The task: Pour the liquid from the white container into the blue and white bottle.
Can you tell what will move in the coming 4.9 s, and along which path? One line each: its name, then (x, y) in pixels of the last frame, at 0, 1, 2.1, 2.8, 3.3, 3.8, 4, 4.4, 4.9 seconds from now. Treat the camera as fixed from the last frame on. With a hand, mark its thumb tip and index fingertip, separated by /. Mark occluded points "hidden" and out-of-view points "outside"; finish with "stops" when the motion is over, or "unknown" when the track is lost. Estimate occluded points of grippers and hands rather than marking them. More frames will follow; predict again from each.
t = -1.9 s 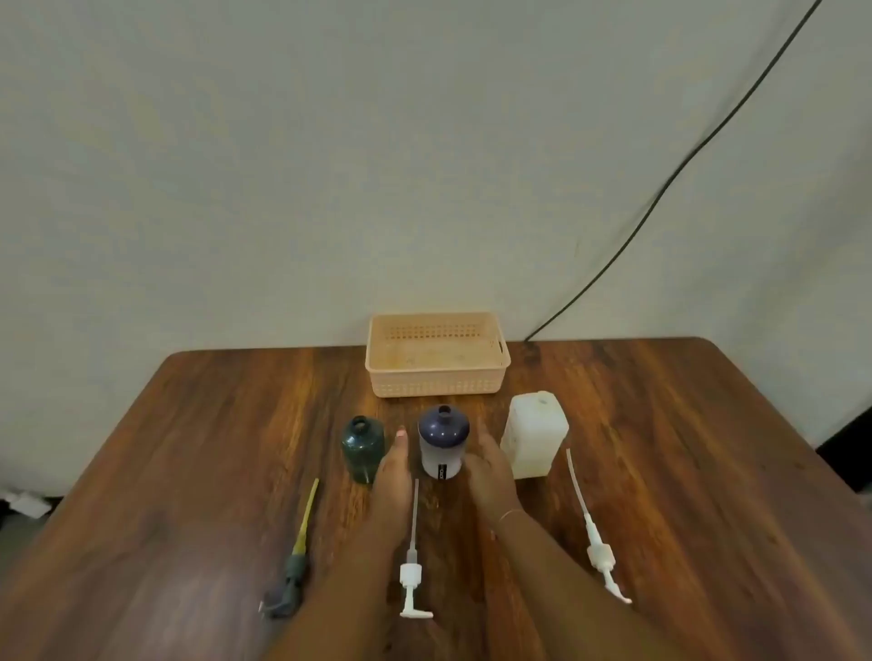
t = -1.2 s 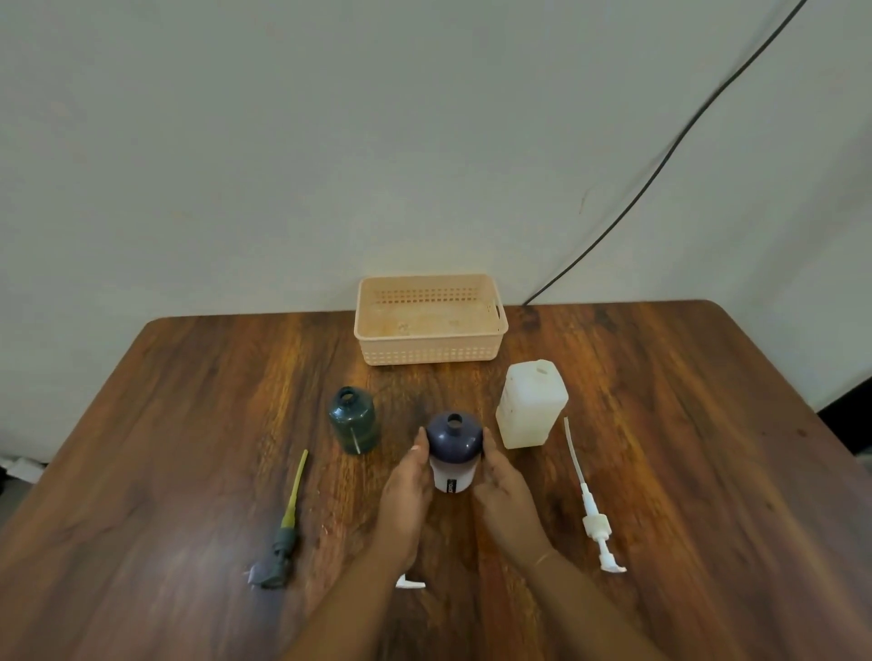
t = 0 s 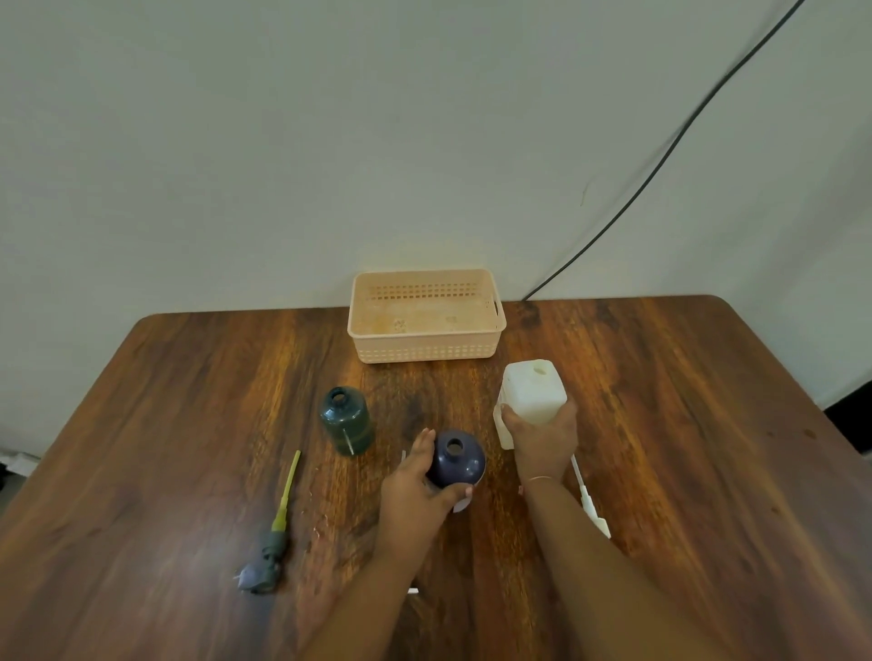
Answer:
white square container: (530, 402) (539, 431) (535, 425) stops
right hand: (500, 405)/(556, 393) (516, 468)/(523, 413) (517, 468)/(509, 406) (522, 460)/(509, 404) stops

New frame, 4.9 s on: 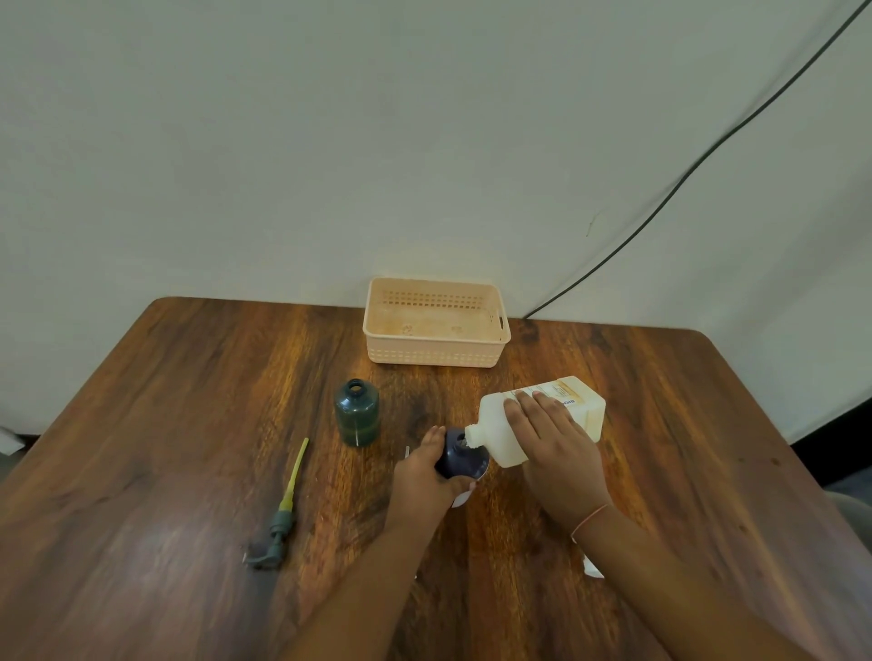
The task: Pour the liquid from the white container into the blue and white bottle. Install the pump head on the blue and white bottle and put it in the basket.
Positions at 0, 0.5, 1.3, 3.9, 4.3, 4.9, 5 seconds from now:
white square container: (538, 421) (538, 420) (538, 421) (559, 459) stops
white pump head: hidden hidden hidden (394, 517) (519, 434) (510, 426) (498, 427)
right hand: (525, 460)/(513, 406) (526, 460)/(513, 406) (525, 457)/(514, 404) (399, 533)/(384, 491) (506, 450)/(510, 420) (501, 435)/(504, 422) (491, 434)/(494, 422)

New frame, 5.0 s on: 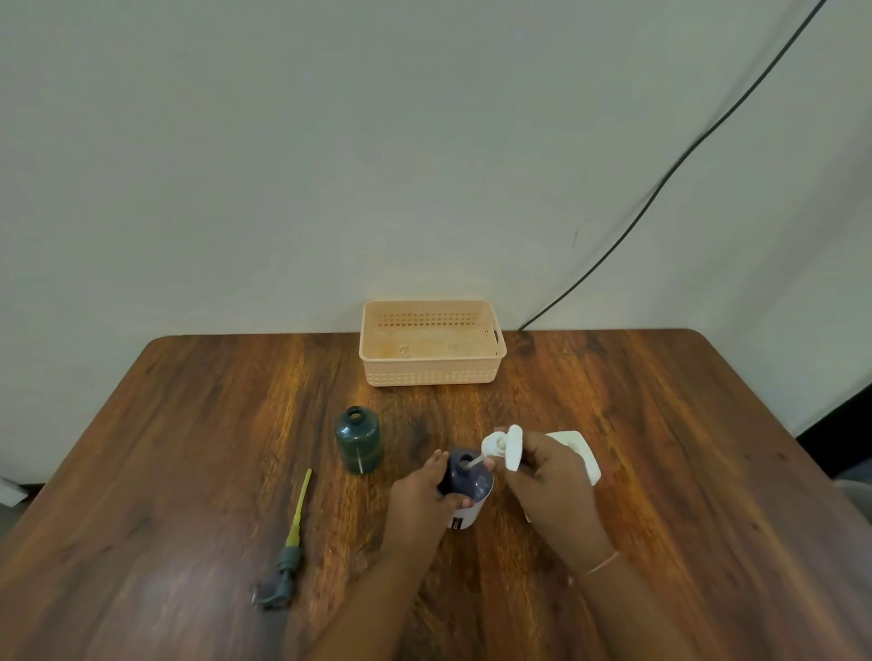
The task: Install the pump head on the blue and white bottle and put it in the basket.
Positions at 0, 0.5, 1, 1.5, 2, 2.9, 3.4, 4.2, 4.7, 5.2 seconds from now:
blue and white bottle: (466, 488) (462, 490) (463, 491) (461, 491) (461, 492) (463, 490) (465, 486) (437, 320) (437, 325) (441, 335)
white pump head: (497, 446) (466, 458) (466, 461) (465, 457) (465, 460) (467, 459) (467, 459) (440, 290) (438, 297) (442, 308)
left hand: (461, 497)/(438, 445) (457, 492)/(440, 445) (460, 494)/(445, 446) (460, 491)/(442, 444) (464, 495)/(443, 445) (460, 492)/(440, 444) (457, 502)/(448, 476) (431, 321)/(426, 314) (414, 333)/(426, 330) (418, 346)/(428, 343)
right hand: (492, 454)/(493, 441) (466, 463)/(468, 458) (466, 480)/(465, 447) (456, 469)/(468, 452) (465, 477)/(471, 451) (461, 467)/(466, 447) (461, 488)/(473, 482) (433, 313)/(446, 307) (434, 319)/(444, 312) (439, 328)/(449, 319)

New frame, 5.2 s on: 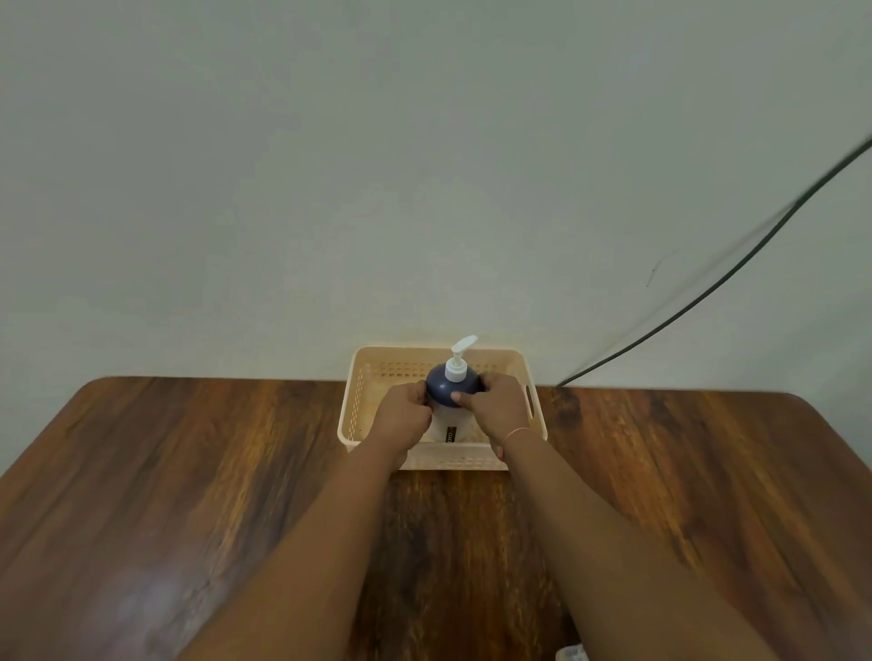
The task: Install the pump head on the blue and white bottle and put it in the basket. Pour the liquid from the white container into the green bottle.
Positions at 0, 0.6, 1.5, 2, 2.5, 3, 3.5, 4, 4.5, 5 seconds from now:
white square container: (572, 654) (572, 654) (572, 654) (572, 654) (572, 654) (572, 654) (572, 654) outside (594, 632) (585, 613)
dark green bottle: (317, 592) (317, 592) (317, 592) (313, 592) (313, 599) outside outside outside stops
left hand: (421, 420)/(435, 413) (420, 417)/(437, 395) outside/(366, 652) (253, 633)/(256, 565) (301, 636)/(315, 562) outside/(436, 651) outside outside/(433, 610) outside/(443, 618) outside/(454, 632)
right hand: (451, 395)/(466, 379) (462, 389)/(481, 365) outside/(452, 614) (295, 651)/(353, 557) outside/(314, 572) outside/(468, 653) outside outside outside/(628, 628) outside/(566, 599)

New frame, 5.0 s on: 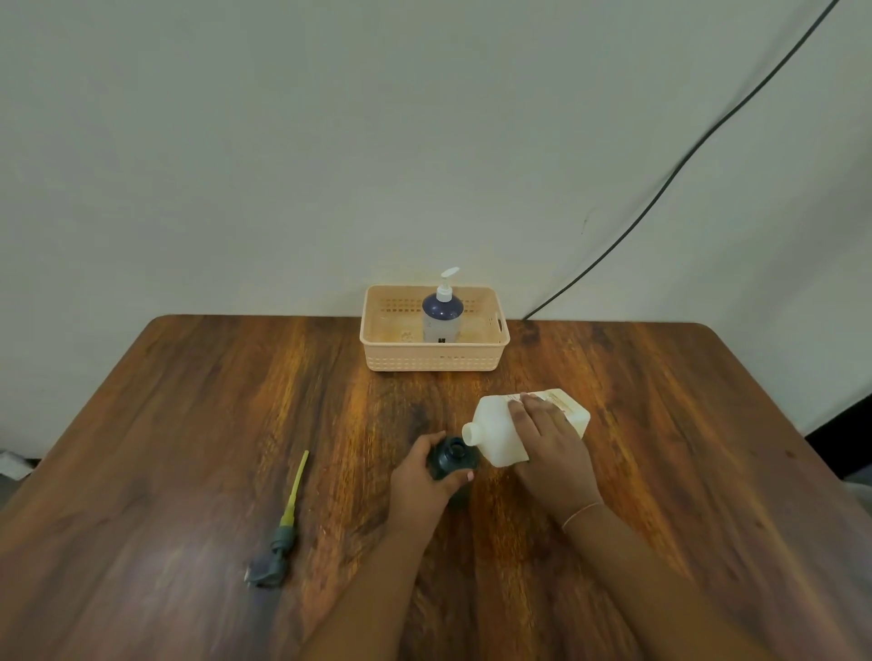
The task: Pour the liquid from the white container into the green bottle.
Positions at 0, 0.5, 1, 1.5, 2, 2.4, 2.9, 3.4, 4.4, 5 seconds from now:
white square container: (529, 427) (526, 414) (524, 407) (523, 402) (523, 402) (523, 401) (523, 400) (521, 398) (528, 435) (553, 466)
right hand: (515, 465)/(514, 409) (522, 460)/(510, 403) (522, 454)/(506, 400) (529, 453)/(505, 397) (528, 456)/(504, 399) (528, 457)/(504, 397) (529, 457)/(505, 398) (529, 454)/(503, 396) (506, 468)/(522, 416) (524, 473)/(580, 458)

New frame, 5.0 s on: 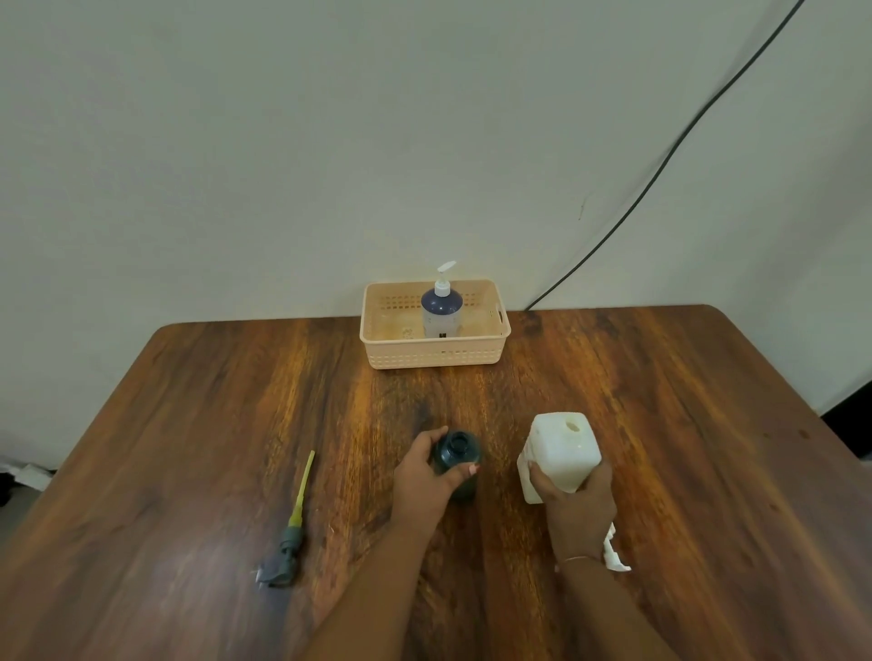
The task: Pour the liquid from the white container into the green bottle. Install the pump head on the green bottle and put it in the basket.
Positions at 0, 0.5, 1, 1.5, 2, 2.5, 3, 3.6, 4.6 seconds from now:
green pump head with yellow tube: (292, 536) (292, 536) (292, 536) (275, 533) (358, 488) (484, 481) (478, 466) (455, 439) (456, 442)
left hand: (473, 468)/(448, 429) (469, 471)/(434, 424) (290, 516)/(292, 500) (284, 539)/(293, 512) (347, 489)/(364, 460) (472, 478)/(451, 420) (465, 477)/(451, 422) (456, 468)/(463, 427) (454, 465)/(458, 428)
right hand: (529, 465)/(585, 447) (528, 457)/(622, 438) (323, 545)/(319, 492) (298, 551)/(288, 507) (376, 506)/(361, 484) (483, 486)/(490, 452) (476, 471)/(483, 441) (447, 449)/(460, 428) (457, 450)/(469, 432)

